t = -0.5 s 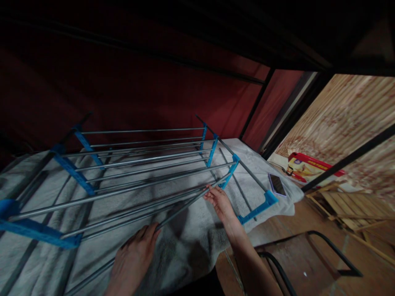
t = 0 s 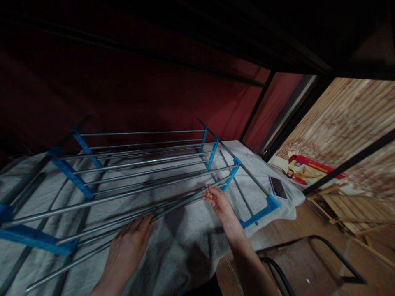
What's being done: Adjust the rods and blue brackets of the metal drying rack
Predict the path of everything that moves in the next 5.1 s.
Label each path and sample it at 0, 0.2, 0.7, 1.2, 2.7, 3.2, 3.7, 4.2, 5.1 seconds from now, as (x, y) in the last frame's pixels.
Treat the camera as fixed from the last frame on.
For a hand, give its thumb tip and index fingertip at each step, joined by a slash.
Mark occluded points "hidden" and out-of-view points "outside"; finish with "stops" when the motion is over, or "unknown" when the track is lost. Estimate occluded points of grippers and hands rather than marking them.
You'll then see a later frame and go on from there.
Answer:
gray metal rod: (154, 219) (153, 216) (153, 210) (152, 205) (161, 208) (160, 207) (157, 208) stops
left hand: (151, 225)/(152, 218) (150, 221)/(151, 215) (149, 216)/(151, 210) (148, 210)/(150, 204) (149, 213)/(159, 199) (159, 212)/(164, 198) (134, 245)/(147, 234) (58, 240)/(51, 227) unknown
right hand: (209, 188)/(208, 188) (209, 188)/(208, 188) (208, 186)/(208, 186) (209, 184)/(208, 185) (214, 198)/(214, 195) (57, 252)/(60, 239) (53, 248)/(59, 244) (53, 248)/(55, 244) (53, 243)/(52, 243)

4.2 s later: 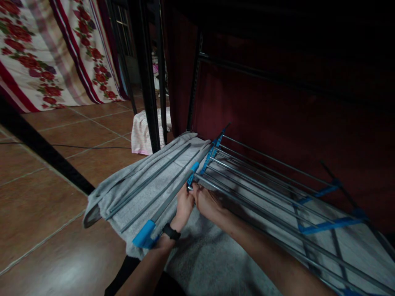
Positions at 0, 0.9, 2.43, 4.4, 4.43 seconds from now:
gray metal rod: (248, 226) (248, 226) (250, 230) (261, 237) (265, 241)
metal rack with blue brackets: (254, 200) hidden (253, 202) (283, 209) (283, 209)
right hand: (192, 192)/(191, 189) (193, 189)/(189, 187) (193, 189)/(192, 189) (283, 263)/(278, 244) (292, 271)/(285, 250)

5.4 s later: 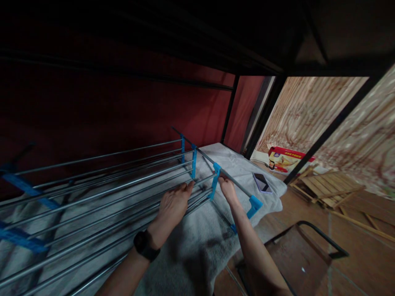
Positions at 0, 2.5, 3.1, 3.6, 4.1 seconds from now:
gray metal rod: (157, 228) (136, 243) (130, 251) (148, 246) (152, 240)
left hand: (182, 195)/(194, 183) (170, 207)/(163, 206) (169, 213)/(170, 203) (135, 280)/(147, 254) (145, 267)/(158, 244)

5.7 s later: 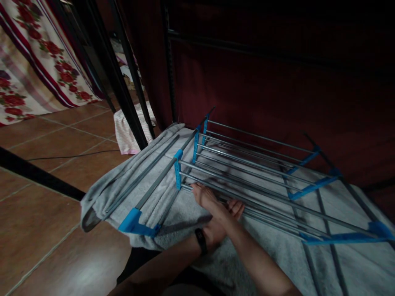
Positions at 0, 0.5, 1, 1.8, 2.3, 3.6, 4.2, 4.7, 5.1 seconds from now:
gray metal rod: (238, 209) (236, 208) (237, 206) (237, 207) (229, 199) (249, 206) (255, 208) (251, 207) (241, 203)
metal rack with blue brackets: (241, 181) (241, 181) (241, 180) (240, 180) (241, 176) (247, 174) (250, 175) (247, 173) (243, 174)
left hand: (234, 221)/(244, 210) (182, 198)/(177, 190) (182, 183)/(182, 180) (182, 183)/(183, 184) unknown
right hand: (195, 191)/(191, 190) (191, 190)/(191, 190) (191, 189)/(190, 187) (190, 188)/(190, 189) (198, 196)/(193, 187) (341, 238)/(333, 227) (338, 237)/(329, 226) (339, 238)/(330, 228) (339, 238)/(331, 230)

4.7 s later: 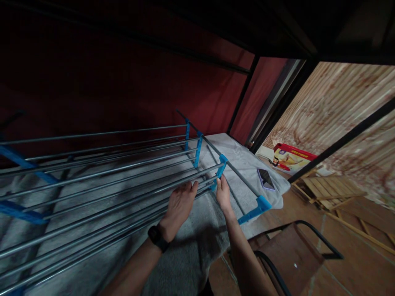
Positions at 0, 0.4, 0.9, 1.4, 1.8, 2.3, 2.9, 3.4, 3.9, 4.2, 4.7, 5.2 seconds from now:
gray metal rod: (154, 216) (141, 223) (132, 227) (146, 221) (148, 219) (150, 218) (150, 217) (150, 217) (151, 216) (152, 215) (132, 223) (141, 223)
metal rack with blue brackets: (142, 181) (139, 184) (137, 186) (144, 183) (143, 182) (143, 183) (143, 183) (142, 183) (142, 182) (143, 183) (135, 193) (138, 191)
left hand: (189, 192)/(197, 183) (190, 193)/(198, 184) (199, 191)/(204, 182) (198, 189)/(203, 180) (197, 189)/(203, 179) (197, 188)/(203, 180) (196, 188)/(203, 179) (196, 187)/(203, 178) (196, 187)/(203, 179) (197, 186)/(203, 180) (201, 189)/(204, 184) (200, 189)/(203, 187)
right hand: (219, 179)/(215, 175) (219, 180)/(216, 176) (216, 179)/(218, 176) (218, 177)/(216, 176) (217, 177)/(216, 178) (217, 177)/(216, 176) (218, 177)/(217, 179) (218, 177)/(216, 179) (218, 177)/(216, 178) (218, 177)/(216, 179) (217, 180)/(219, 181) (217, 181)/(222, 185)

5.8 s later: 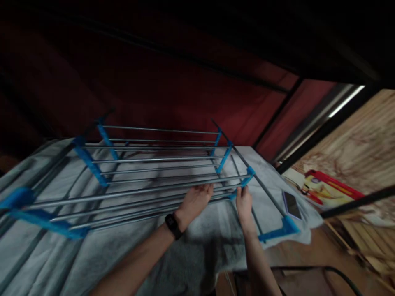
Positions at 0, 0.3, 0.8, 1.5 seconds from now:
left hand: (209, 195)/(214, 190) (211, 194)/(211, 195) (212, 193)/(212, 193) (155, 241)/(166, 231)
right hand: (241, 188)/(239, 188) (242, 188)/(239, 189) (241, 188)/(239, 189) (214, 221)/(209, 214)

